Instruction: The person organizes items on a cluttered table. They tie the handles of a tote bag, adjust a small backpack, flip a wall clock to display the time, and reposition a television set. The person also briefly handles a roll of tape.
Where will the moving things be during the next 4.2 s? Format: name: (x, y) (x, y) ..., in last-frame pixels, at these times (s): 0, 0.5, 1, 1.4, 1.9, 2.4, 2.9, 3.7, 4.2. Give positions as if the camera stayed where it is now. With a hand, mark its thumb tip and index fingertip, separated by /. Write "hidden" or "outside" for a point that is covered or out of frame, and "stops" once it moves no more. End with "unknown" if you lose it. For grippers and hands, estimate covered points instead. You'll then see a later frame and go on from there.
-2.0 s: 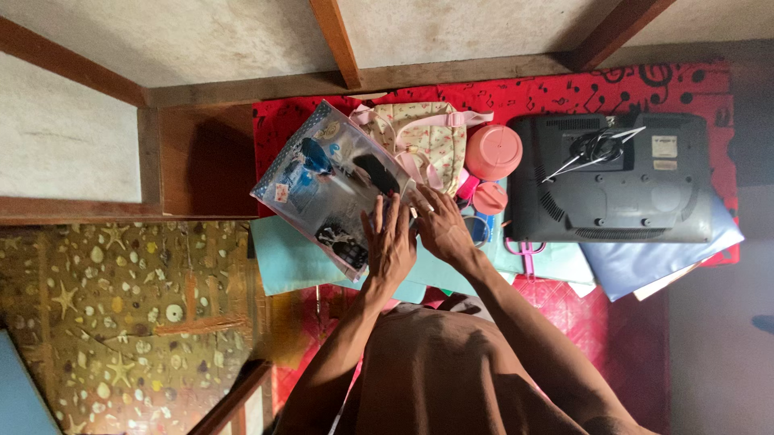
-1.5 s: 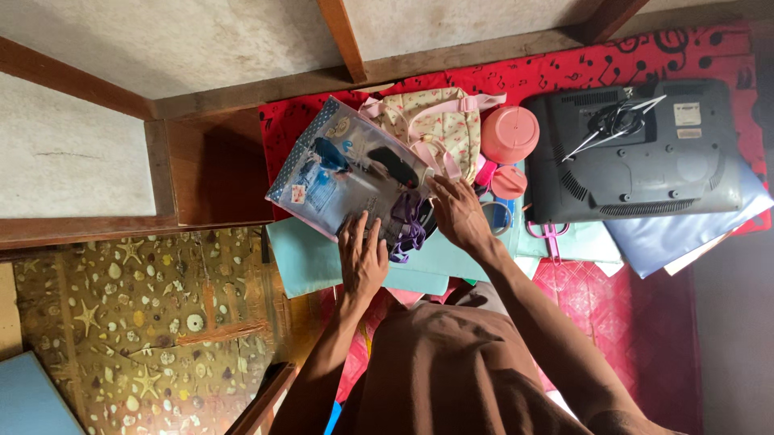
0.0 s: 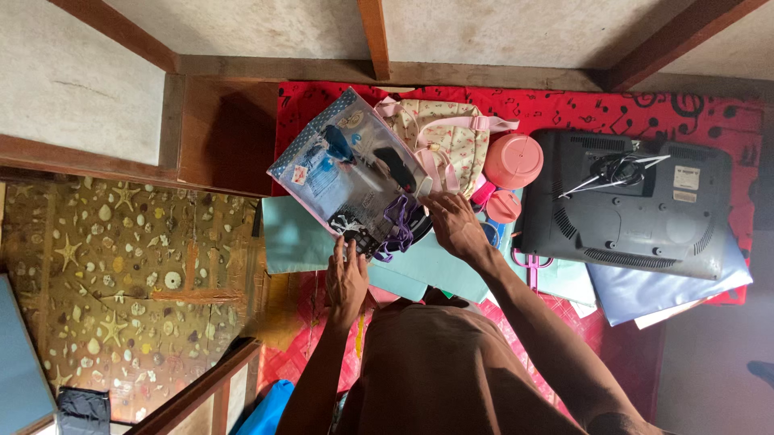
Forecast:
printed tote bag with purple handles: (353, 175) (350, 179) (351, 175) (344, 168) (336, 163) (334, 161) (330, 159) (322, 157) (332, 160)
left hand: (362, 254)/(351, 238) (389, 265)/(350, 232) (363, 260)/(352, 230) (325, 232)/(324, 215) (330, 226)/(308, 207) (310, 220)/(293, 208) (289, 220)/(285, 197) (293, 213)/(278, 200) (356, 202)/(325, 183)
right hand: (435, 215)/(424, 198) (433, 221)/(423, 200) (429, 208)/(421, 192) (428, 192)/(410, 167) (424, 196)/(412, 169) (419, 189)/(409, 173) (409, 183)/(400, 168) (392, 155)/(390, 145) (388, 161)/(387, 151)

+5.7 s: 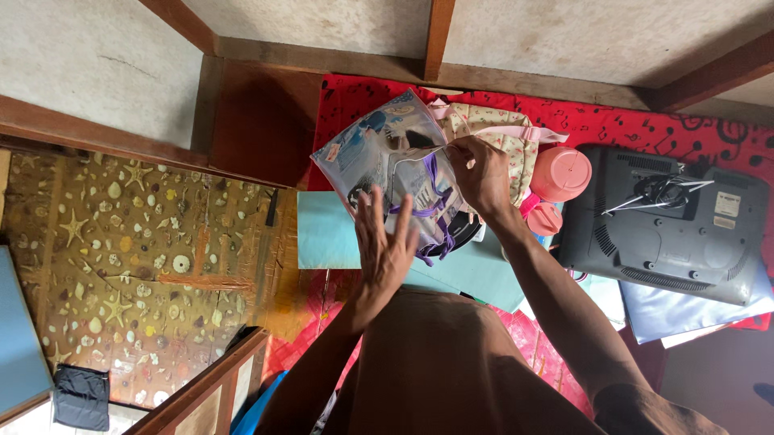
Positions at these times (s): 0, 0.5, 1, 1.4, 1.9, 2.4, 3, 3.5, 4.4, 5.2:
printed tote bag with purple handles: (392, 172) (395, 172) (399, 170) (399, 169) (400, 168) (401, 170) (407, 172) (411, 173) (426, 169) (422, 173)
left hand: (416, 224)/(401, 202) (376, 209)/(403, 179) (381, 204)/(402, 176) (377, 202)/(399, 176) (380, 203)/(396, 176) (382, 203)/(392, 187) (401, 206)/(402, 202) (410, 215)/(415, 210) (488, 265)/(507, 208) (477, 226)/(483, 224)
right hand: (451, 150)/(453, 144) (460, 176)/(479, 148) (458, 257)/(475, 237) (466, 243)/(463, 237) (484, 257)/(477, 258) (504, 240)/(494, 251) (498, 213)/(484, 213) (469, 238)/(460, 211) (499, 244)/(491, 243) (524, 239)/(510, 245)

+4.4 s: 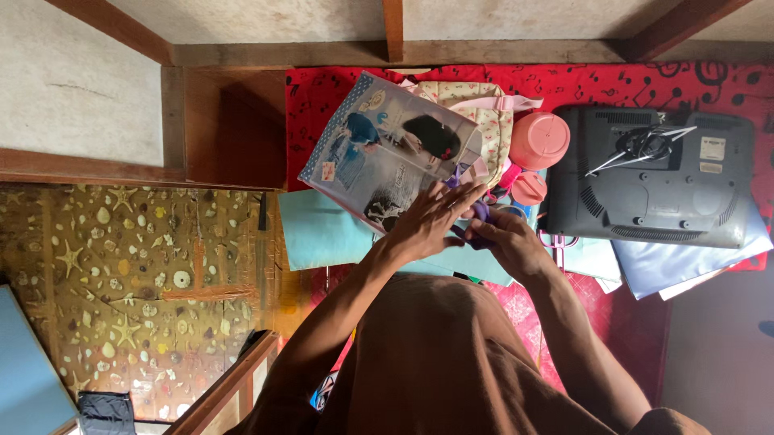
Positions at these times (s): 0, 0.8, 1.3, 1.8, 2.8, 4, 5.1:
left hand: (468, 245)/(478, 184) (452, 207)/(459, 203) (450, 222)/(461, 185) (471, 217)/(483, 183) (478, 244)/(481, 208) (458, 212)/(467, 200) (462, 215)/(471, 207)
right hand: (476, 221)/(470, 222) (502, 213)/(489, 221) (501, 211)/(488, 221) (489, 217)/(480, 220) (506, 206)/(481, 216) (506, 211)/(486, 215) (513, 206)/(492, 219)

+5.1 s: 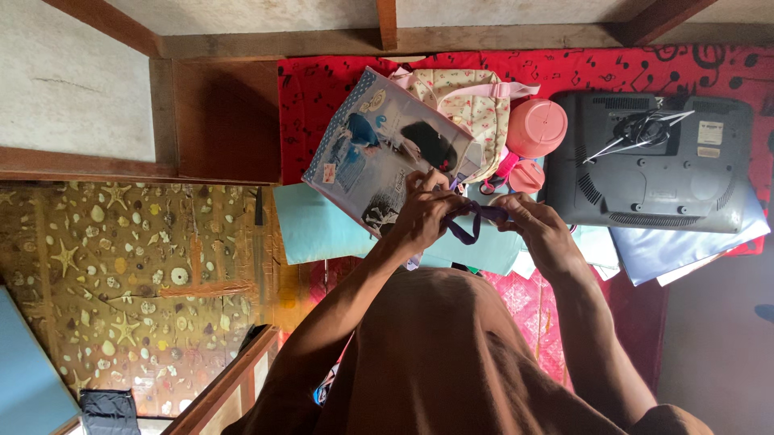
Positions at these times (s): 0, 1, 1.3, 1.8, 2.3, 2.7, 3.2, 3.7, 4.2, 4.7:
printed tote bag with purple handles: (388, 156) (388, 155) (386, 156) (382, 158) (382, 163) (380, 154) (359, 140) (332, 107) (299, 84) (285, 72)
left hand: (461, 209)/(470, 200) (453, 209)/(467, 201) (461, 212)/(466, 201) (436, 198)/(441, 196) (433, 195)/(435, 182) (424, 253)/(361, 172) (355, 208)/(338, 190) (286, 163)/(286, 155) (252, 116)/(231, 94) (249, 109)/(231, 88)
right hand: (512, 200)/(491, 213) (507, 212)/(495, 207) (489, 229)/(490, 183) (462, 210)/(462, 171) (441, 180)/(432, 167) (424, 166)/(415, 148) (389, 140)/(388, 125) (373, 102)/(369, 85) (324, 57)/(336, 43) (345, 62)/(370, 8)

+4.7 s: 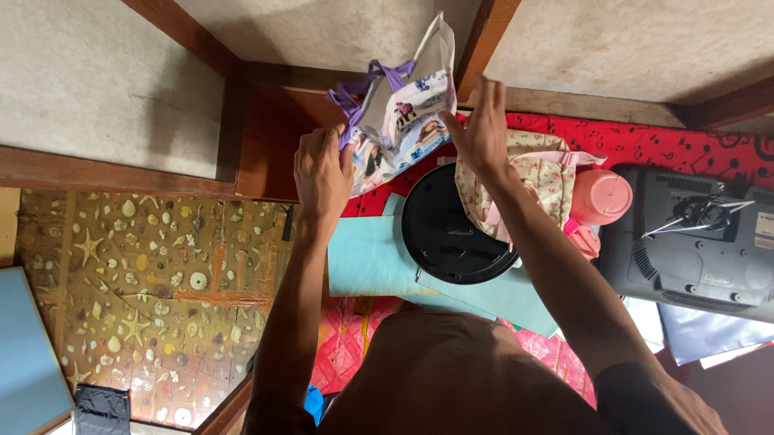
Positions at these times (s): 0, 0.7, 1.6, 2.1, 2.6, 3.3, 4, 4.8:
printed tote bag with purple handles: (393, 121) (377, 114) (385, 85) (384, 76) (390, 75) (397, 76) (387, 74) (388, 79)
left hand: (351, 149)/(341, 129) (344, 169)/(315, 152) (323, 100)/(324, 97) (329, 96)/(324, 89) outside/(328, 2) outside (390, 9)/(373, 2) (384, 31)/outside
right hand: (440, 114)/(478, 72) (446, 86)/(452, 84) (456, 81)/(460, 87) (460, 75)/(460, 79) (458, 75)/(462, 85) stops

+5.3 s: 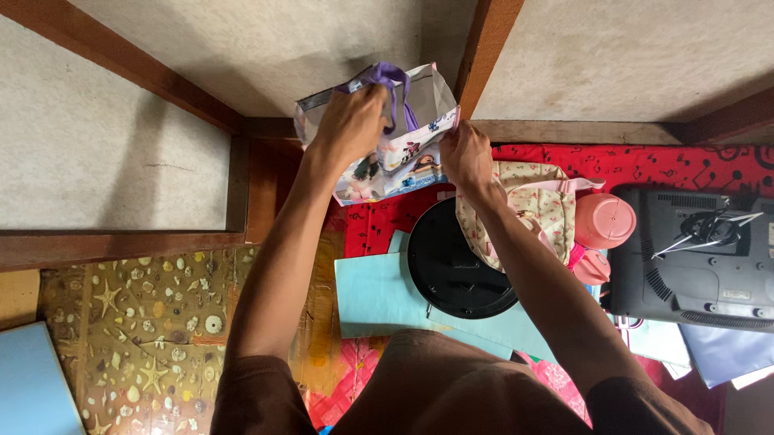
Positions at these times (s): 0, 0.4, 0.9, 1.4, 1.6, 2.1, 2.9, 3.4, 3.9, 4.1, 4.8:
printed tote bag with purple handles: (382, 137) (380, 137) (377, 133) (381, 126) (385, 119) (389, 127) (390, 124) (387, 123) (389, 122) (389, 123) (388, 130)
left hand: (383, 108)/(380, 97) (386, 115)/(383, 125) (318, 149)/(281, 103) (319, 138)/(318, 142) (322, 138)/(322, 139) (328, 138)/(325, 138) (331, 140)/(333, 138) (332, 143)/(330, 143) (331, 149)/(327, 139) (333, 153)/(318, 130) (369, 210)/(334, 195)
right hand: (451, 128)/(456, 137) (453, 132)/(455, 139) (453, 131)/(454, 137) (451, 131)/(453, 138) (455, 125)/(460, 128) (458, 123)/(460, 129) (458, 124)/(462, 126) (453, 129)/(460, 130) (451, 127)/(464, 126) (452, 136)/(472, 123) (484, 181)/(503, 163)

